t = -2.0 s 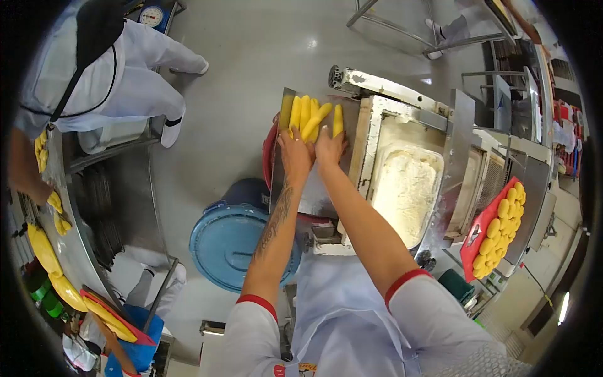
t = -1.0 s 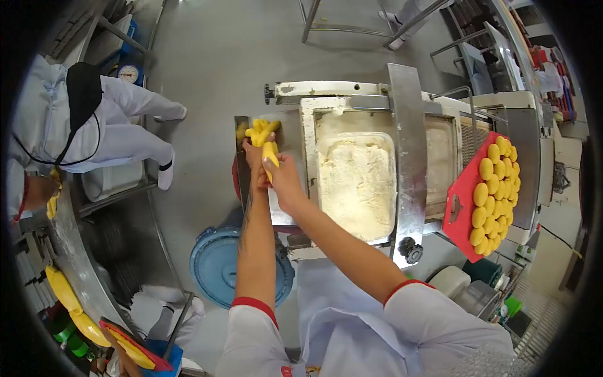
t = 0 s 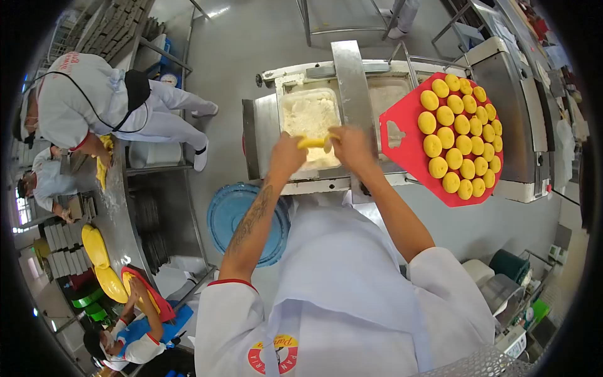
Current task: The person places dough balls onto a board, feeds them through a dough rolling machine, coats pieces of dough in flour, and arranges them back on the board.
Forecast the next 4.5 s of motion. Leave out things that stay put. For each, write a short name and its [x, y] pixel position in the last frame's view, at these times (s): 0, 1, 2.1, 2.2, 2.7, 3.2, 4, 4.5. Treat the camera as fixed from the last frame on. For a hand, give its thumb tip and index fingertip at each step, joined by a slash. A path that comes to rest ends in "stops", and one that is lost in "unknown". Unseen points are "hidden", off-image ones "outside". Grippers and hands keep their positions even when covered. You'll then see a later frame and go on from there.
bunch of yellow dough rolls: [307, 143] [275, 159] [113, 209] stops
yellow dough ball: hidden hidden hidden hidden [495, 200] [505, 203] [565, 130] hidden
yellow dough ball: [451, 182] [451, 182] [451, 182] [451, 182] [451, 182] [456, 200] [532, 180] hidden
left hand: [303, 152]/[302, 139] [242, 194]/[245, 188] [237, 232]/[241, 225] [257, 219]/[260, 212] [449, 175]/[446, 159] [458, 205]/[462, 196] [533, 187]/[530, 173] [496, 181]/[496, 174]
right hand: [333, 143]/[330, 137] [335, 152]/[334, 146] [337, 208]/[334, 199] [389, 207]/[385, 196] [478, 203]/[487, 196] [503, 198]/[504, 192] [542, 188]/[540, 170] [550, 149]/[550, 140]

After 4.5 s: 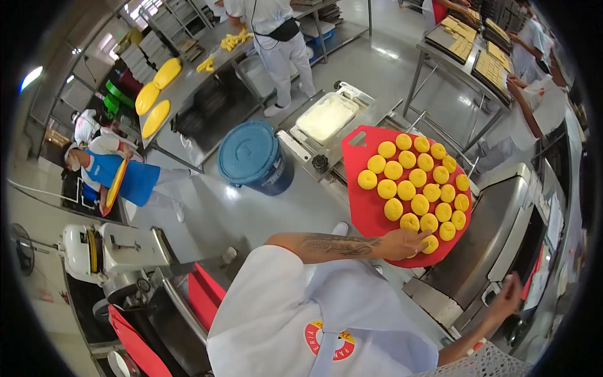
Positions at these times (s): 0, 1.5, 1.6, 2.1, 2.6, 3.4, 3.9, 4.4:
yellow dough ball: hidden hidden [562, 255] [542, 250] hidden hidden hidden hidden
yellow dough ball: hidden [420, 148] [447, 178] [544, 275] hidden hidden hidden hidden
yellow dough ball: hidden [400, 156] [426, 183] [483, 237] [557, 231] hidden hidden hidden
yellow dough ball: hidden hidden hidden hidden hidden [439, 145] hidden [538, 244]
left hand: [415, 250]/[420, 244] [418, 142]/[424, 144] [445, 170]/[451, 169] [493, 219]/[497, 225] [453, 167]/[456, 154] [416, 140]/[416, 131] [439, 165]/[439, 152] [450, 160]/[456, 152]

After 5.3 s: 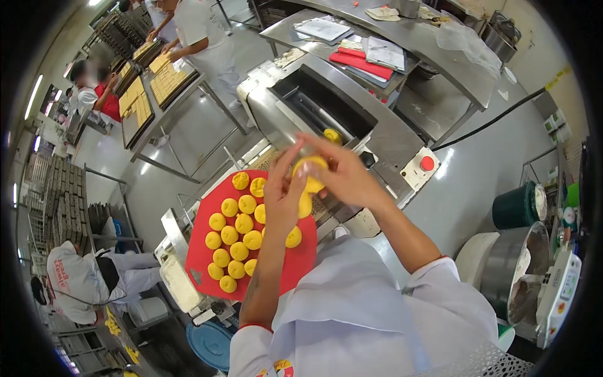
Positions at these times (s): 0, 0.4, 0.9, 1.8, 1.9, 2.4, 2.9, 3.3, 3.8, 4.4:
yellow dough ball: [311, 172] [292, 106] hidden hidden hidden hidden hidden hidden hidden hidden
yellow dough ball: [301, 203] [273, 199] hidden hidden hidden hidden hidden hidden hidden hidden
yellow dough ball: [241, 181] [241, 181] [241, 181] [269, 158] [319, 96] [298, 107] hidden hidden hidden hidden
yellow dough ball: hidden hidden hidden [228, 208] [228, 208] [238, 173] [319, 136] hidden hidden hidden
yellow dough ball: hidden hidden hidden hidden hidden [220, 191] [273, 201] [297, 87] hidden hidden
yellow dough ball: hidden hidden hidden [273, 194] [273, 194] [273, 194] [273, 194] [273, 194] [271, 195] [307, 51]
yellow dough ball: hidden hidden hidden hidden hidden hidden hidden [236, 211] [248, 202] [259, 207]
left hand: [291, 173]/[283, 149] [271, 190]/[261, 173] [225, 188]/[220, 185] [229, 213]/[221, 208] [231, 215]/[222, 208] [237, 184]/[222, 170] [256, 183]/[256, 170] [220, 212]/[221, 203] [253, 202]/[241, 189] [264, 211]/[253, 199]
right hand: [315, 150]/[311, 134] [288, 139]/[288, 114] [322, 127]/[324, 113] [269, 144]/[268, 136] [321, 96]/[324, 78] [294, 133]/[298, 100] [308, 169]/[309, 135] [302, 78]/[309, 58] [268, 205]/[272, 188] [303, 67]/[318, 39]

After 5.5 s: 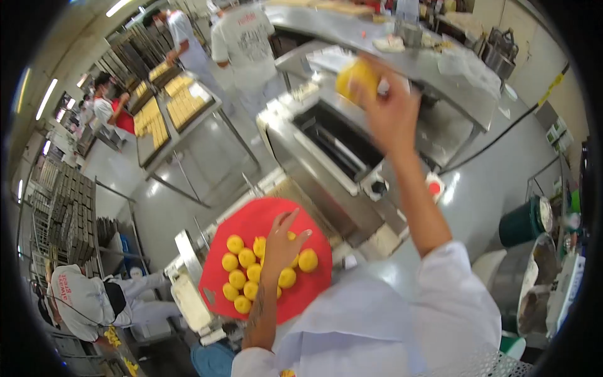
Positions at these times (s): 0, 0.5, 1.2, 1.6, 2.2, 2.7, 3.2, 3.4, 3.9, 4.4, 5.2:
yellow dough ball: [357, 81] [315, 135] hidden hidden hidden hidden hidden hidden hidden hidden hidden
yellow dough ball: [307, 260] [305, 243] hidden hidden hidden hidden hidden hidden hidden hidden hidden
yellow dough ball: hidden [290, 248] [318, 149] hidden hidden hidden hidden hidden hidden hidden hidden
yellow dough ball: [235, 244] [235, 244] [235, 244] [234, 244] [291, 161] [319, 136] hidden hidden hidden hidden hidden
yellow dough ball: hidden hidden hidden hidden [233, 265] [308, 164] [332, 167] hidden hidden hidden hidden
yellow dough ball: hidden hidden hidden [234, 260] [234, 260] [297, 219] [321, 127] [305, 137] hidden hidden hidden
yellow dough ball: hidden hidden hidden [290, 258] [290, 258] [290, 258] [290, 258] [291, 254] [306, 219] [328, 135] hidden
yellow dough ball: hidden hidden hidden hidden hidden [247, 255] [247, 255] [247, 255] [246, 256] [310, 197] hidden
left hand: [305, 230]/[297, 212] [303, 241]/[298, 238] [278, 205]/[273, 179] [229, 239]/[218, 236] [238, 264]/[228, 257] [286, 195]/[280, 182] [289, 201]/[277, 181] [296, 251]/[284, 236] [250, 249]/[237, 242] [310, 212]/[292, 193] [290, 271]/[260, 246]
right hand: [351, 89]/[361, 69] [314, 212]/[314, 184] [316, 160]/[316, 134] [280, 198]/[282, 186] [283, 166]/[287, 151] [308, 173]/[305, 146] [316, 140]/[324, 106] [325, 128]/[332, 110] [313, 210]/[312, 193] [315, 190]/[315, 165] [288, 237]/[286, 216]

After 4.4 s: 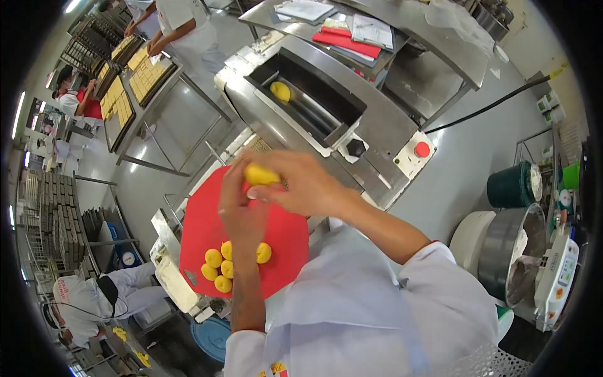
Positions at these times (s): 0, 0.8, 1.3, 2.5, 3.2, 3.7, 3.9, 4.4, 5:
yellow dough ball: hidden [245, 220] [272, 74] hidden hidden hidden hidden hidden hidden
bunch of yellow dough rolls: hidden hidden hidden [185, 291] [185, 291] [184, 288] [184, 289] [171, 307] [176, 299]
bunch of yellow dough rolls: hidden hidden hidden hidden [172, 298] [184, 286] [185, 283] [169, 299] [189, 291]
left hand: [268, 189]/[244, 168] [255, 258]/[218, 233] [210, 254]/[197, 248] [215, 342]/[212, 337] [183, 297]/[182, 296] [184, 291]/[184, 292] [183, 292]/[187, 289] [170, 309]/[171, 303] [170, 305]/[166, 293]
right hand: [267, 165]/[266, 132] [247, 219]/[244, 193] [287, 69]/[297, 52] [253, 315]/[240, 312] [177, 313]/[179, 304] [183, 291]/[192, 286] [184, 288]/[191, 284] [166, 307]/[169, 300] [180, 300]/[173, 291]

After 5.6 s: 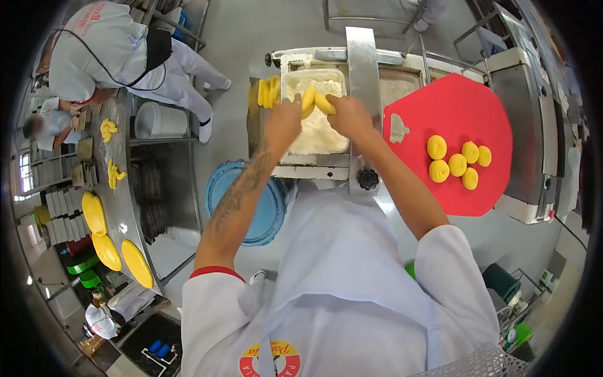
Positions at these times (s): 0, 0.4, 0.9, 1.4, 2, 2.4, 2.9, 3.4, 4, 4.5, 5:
bunch of yellow dough rolls: [307, 101] [299, 78] [304, 109] [223, 210] [106, 137] stops
bunch of yellow dough rolls: [325, 104] [326, 79] [331, 111] [313, 138] [115, 140] stops
bunch of yellow dough rolls: [265, 92] [265, 92] [265, 92] [265, 92] [265, 92] [265, 92] [267, 86] [260, 87] [253, 110] [247, 70] [289, 75]
bunch of yellow dough rolls: [276, 91] [276, 91] [276, 91] [276, 91] [276, 91] [276, 91] [281, 88] [280, 89] [265, 115] [329, 92] [323, 80]
left hand: [294, 115]/[296, 110] [291, 95]/[291, 85] [297, 118]/[299, 114] [221, 213]/[222, 206] [109, 197]/[122, 186] [256, 98]/[251, 101] [272, 90]/[264, 94] [263, 89]/[265, 90] [249, 119]/[245, 112] [242, 96]/[240, 78] [293, 100]/[293, 99]
right hand: [333, 118]/[331, 111] [324, 93]/[324, 78] [326, 112]/[325, 112] [281, 153]/[283, 147] [118, 150]/[127, 156] [259, 129]/[269, 120] [273, 93]/[294, 96] [274, 90]/[286, 92] [258, 123]/[273, 115] [317, 112]/[320, 96] [331, 104]/[322, 96]

